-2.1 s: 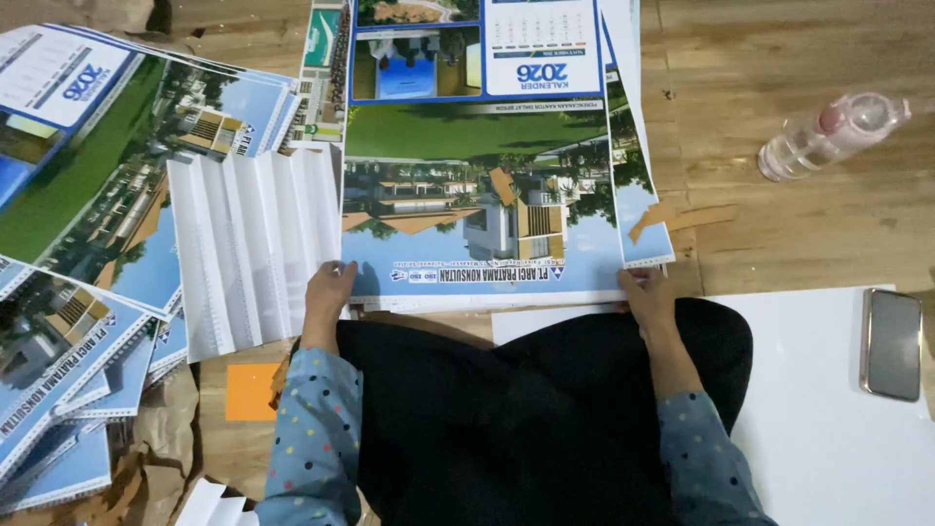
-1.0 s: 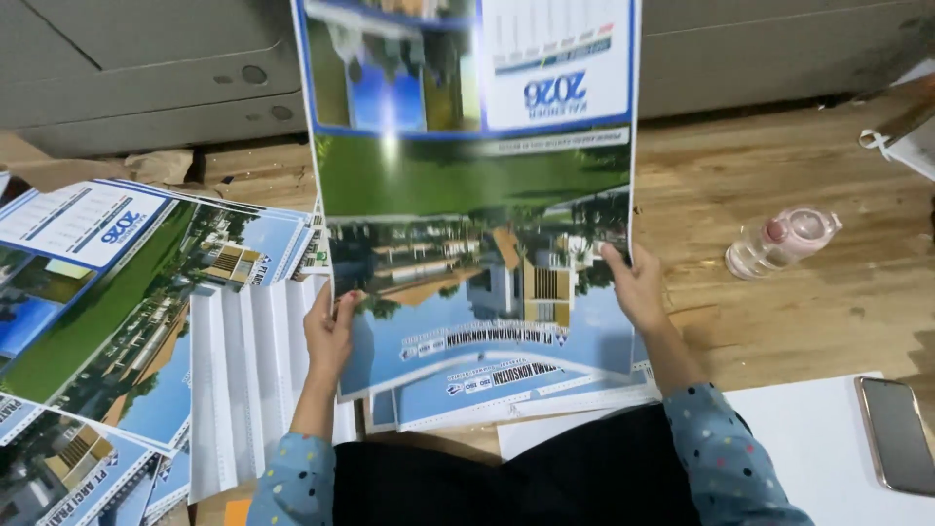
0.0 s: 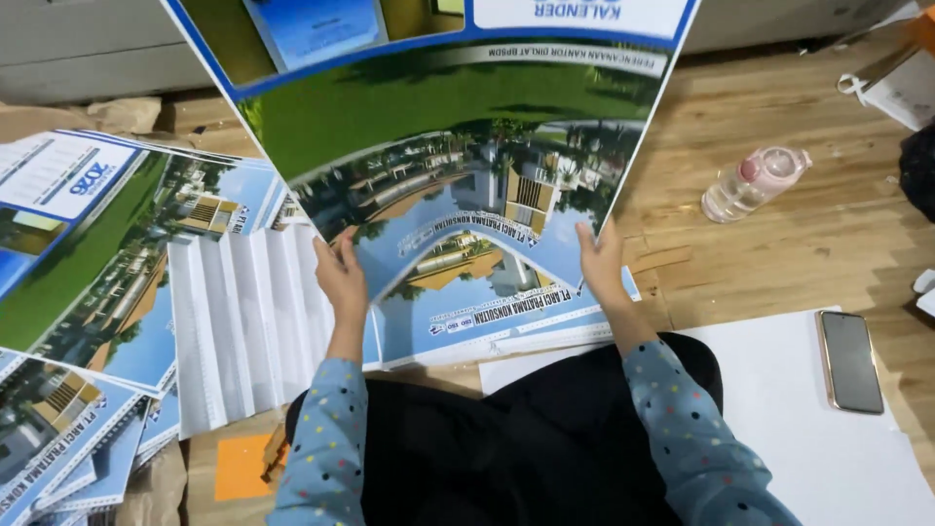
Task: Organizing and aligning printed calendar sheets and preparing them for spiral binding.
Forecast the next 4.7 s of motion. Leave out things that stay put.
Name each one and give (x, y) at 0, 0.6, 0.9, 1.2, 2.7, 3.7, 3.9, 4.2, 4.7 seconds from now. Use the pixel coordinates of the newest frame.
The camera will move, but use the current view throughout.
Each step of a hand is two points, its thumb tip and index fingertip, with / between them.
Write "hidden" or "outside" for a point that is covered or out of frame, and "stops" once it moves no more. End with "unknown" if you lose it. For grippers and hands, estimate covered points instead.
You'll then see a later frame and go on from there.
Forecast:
2026 calendar sheet set: (460, 124) (455, 220) (458, 227) (455, 219) (456, 233) stops
white spiral binding wire: hidden hidden hidden hidden (487, 420) (540, 372) (535, 371) (528, 377) (525, 384)
left hand: (347, 231)/(317, 229) (363, 302)/(351, 298) (361, 317)/(344, 310) (317, 319)/(290, 315) (515, 363)/(508, 352) (513, 350)/(510, 359) (504, 354)/(497, 364) (494, 362)/(495, 365) (490, 363)/(485, 368)
right hand: (579, 222)/(591, 202) (586, 243)/(593, 231) (581, 261)/(596, 245) (587, 273)/(600, 249) (527, 358)/(518, 356) (593, 341)/(578, 341) (578, 341)/(565, 343) (570, 350)/(556, 351) (574, 364)/(571, 366)

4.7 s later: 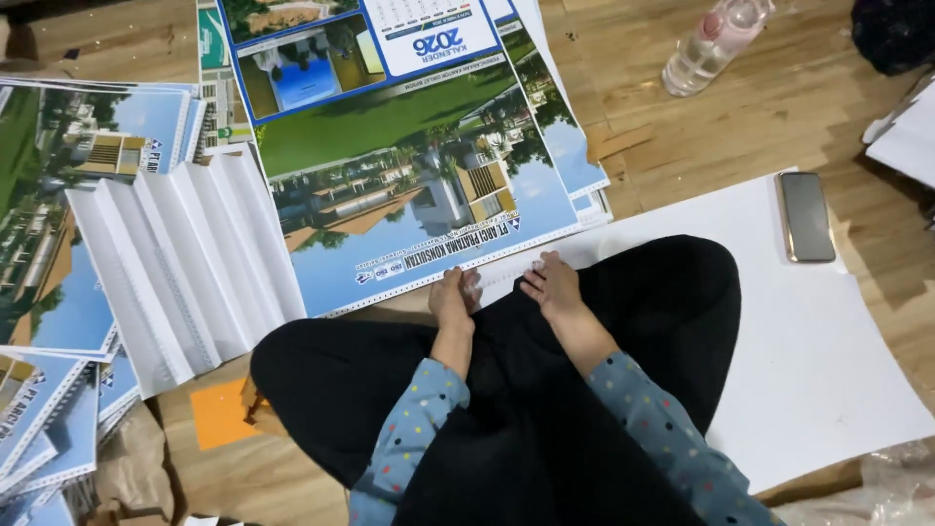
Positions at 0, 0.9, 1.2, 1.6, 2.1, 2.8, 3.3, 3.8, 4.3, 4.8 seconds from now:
white spiral binding wire: (500, 281) (508, 269) (503, 266) (502, 268) (503, 267) (504, 266) (502, 263) (500, 262) (500, 261) (514, 249)
left hand: (462, 264)/(458, 272) (476, 277)/(462, 283) (473, 263)/(452, 277) (472, 269)/(463, 281) (470, 272)/(464, 286) (469, 270)/(458, 281) (476, 265)/(464, 282) (458, 275)/(455, 281) (457, 271)/(453, 280) (443, 279)/(442, 285)
right hand: (546, 253)/(544, 257) (552, 242)/(543, 254) (551, 241)/(544, 255) (549, 240)/(544, 256) (549, 239)/(542, 255) (538, 244)/(545, 256) (523, 251)/(535, 255) (542, 235)/(539, 256) (536, 240)/(537, 255) (542, 222)/(549, 232)

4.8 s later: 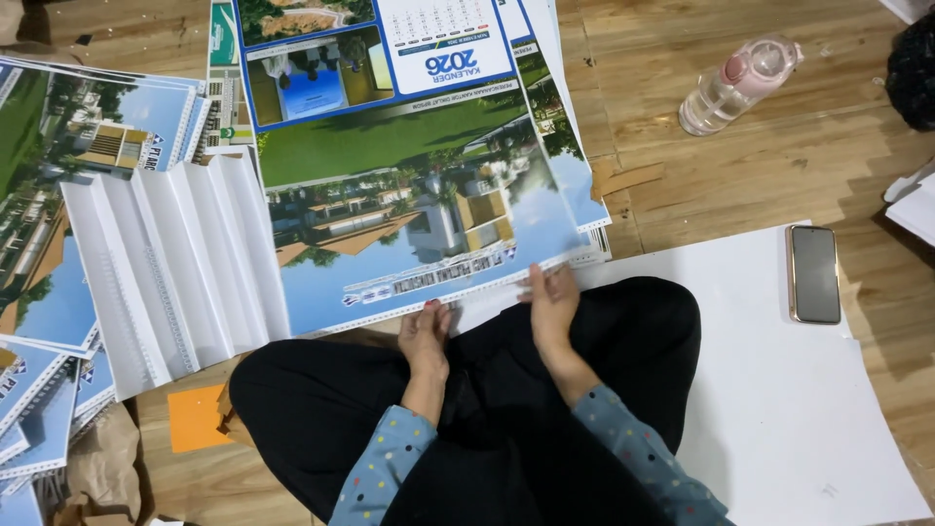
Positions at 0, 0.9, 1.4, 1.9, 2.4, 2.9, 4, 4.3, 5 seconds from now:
2026 calendar sheet set: (406, 153) (454, 124) (449, 127) stops
white spiral binding wire: (504, 282) (603, 209) (590, 218) stops
white spiral binding wire: hidden hidden hidden (151, 344) (475, 323) (479, 320) (513, 313) (499, 319) (470, 304)
left hand: (429, 305)/(428, 310) (462, 303)/(468, 308) (188, 331)/(187, 342) (160, 317)/(152, 335) (470, 340)/(458, 334) (457, 333)/(449, 332) (480, 331)/(496, 334) (467, 320)/(480, 331) (449, 308)/(450, 315)
right hand: (534, 261)/(541, 272) (633, 189)/(637, 196) (623, 232)/(637, 220) (603, 246)/(604, 240) (510, 303)/(500, 297) (509, 308)/(493, 296) (522, 308)/(528, 283) (535, 293)/(522, 286) (498, 279)/(492, 291)

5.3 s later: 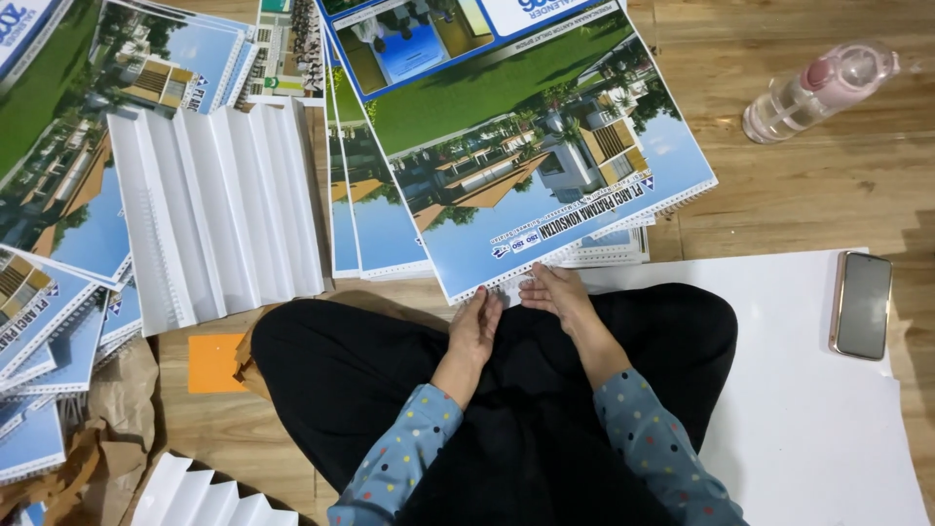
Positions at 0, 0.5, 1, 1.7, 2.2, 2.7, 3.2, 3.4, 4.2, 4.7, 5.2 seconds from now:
2026 calendar sheet set: (514, 114) (516, 117) (506, 119) (501, 116) (505, 111) (503, 112) (504, 110) (504, 111) (506, 112) (360, 129) (52, 91)
white spiral binding wire: (660, 207) (660, 207) (660, 207) (660, 207) (660, 207) (660, 207) (660, 207) (660, 207) (625, 263) (512, 243) (174, 78)
white spiral binding wire: (504, 286) (505, 286) (490, 288) (485, 289) (482, 283) (477, 274) (486, 275) (478, 281) (431, 303) (347, 376) (70, 224)
left hand: (484, 285)/(483, 292) (485, 284)/(487, 291) (466, 284)/(464, 300) (466, 286)/(455, 295) (449, 289)/(444, 286) (433, 265)/(434, 286) (437, 268)/(426, 290) (439, 271)/(437, 283) (421, 282)/(410, 264) (281, 359)/(305, 360) (53, 204)/(62, 246)
right hand: (534, 263)/(531, 274) (535, 260)/(533, 274) (524, 267)/(516, 283) (519, 270)/(528, 275) (529, 263)/(532, 280) (530, 252)/(529, 270) (534, 254)/(537, 266) (527, 256)/(533, 266) (587, 257)/(604, 228) (480, 243)/(492, 217) (278, 200)/(290, 132)

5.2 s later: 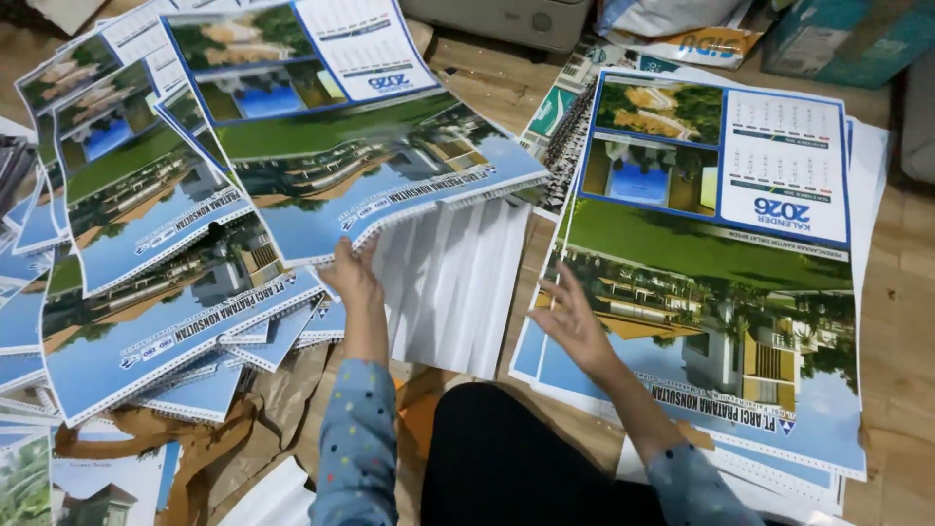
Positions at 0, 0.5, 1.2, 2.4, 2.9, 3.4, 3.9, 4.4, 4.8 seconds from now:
2026 calendar sheet set: (343, 131) (323, 152) (369, 162) stops
2026 calendar sheet set: (701, 248) (701, 248) (701, 248) (701, 248) (690, 271) (716, 279) (679, 276) (672, 288) (693, 293)
white spiral binding wire: hidden hidden hidden (684, 484) (810, 475) outside (783, 487) (763, 502) (743, 517)
white accordion-folded paper: (450, 285) (450, 285) (453, 292) (474, 322) stops
left hand: (349, 237)/(323, 262) (333, 237)/(328, 245) (388, 335)/(381, 331) (684, 487)/(688, 459) (542, 389)/(581, 348) (674, 472)/(665, 464) (641, 422)/(632, 435) (631, 430)/(624, 438) outside
right hand: (537, 318)/(561, 261) (580, 462)/(581, 418) (571, 471)/(564, 440) (729, 485)/(713, 474) (931, 466)/(887, 474) (921, 459)/(930, 494) (759, 478)/(766, 483) (790, 469)/(795, 480) outside/(808, 503)

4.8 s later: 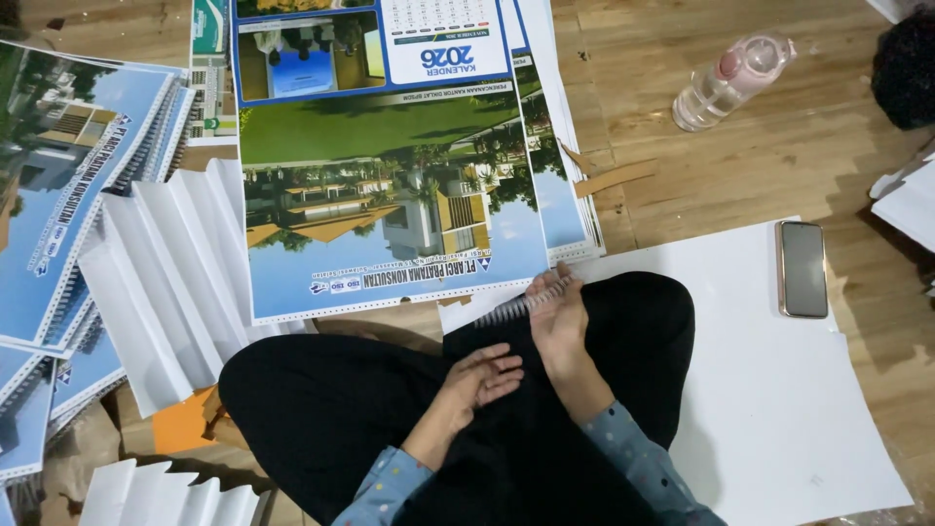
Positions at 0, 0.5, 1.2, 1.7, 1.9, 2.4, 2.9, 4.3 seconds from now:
white spiral binding wire: (522, 304) (503, 298) (503, 309) (459, 307) (436, 314) (475, 304) (483, 301) (485, 299)
left hand: (499, 369)/(507, 348) (463, 311)/(467, 312) (456, 317)/(473, 324) (472, 307)/(474, 298) (449, 310)/(451, 293) (454, 301)/(457, 309) stops
right hand: (579, 280)/(557, 266) (545, 281)/(523, 266) (525, 294)/(506, 290) (481, 312)/(487, 281) (490, 312)/(467, 332) (498, 295)/(494, 297) (516, 283)/(520, 290) (517, 284)/(518, 291)

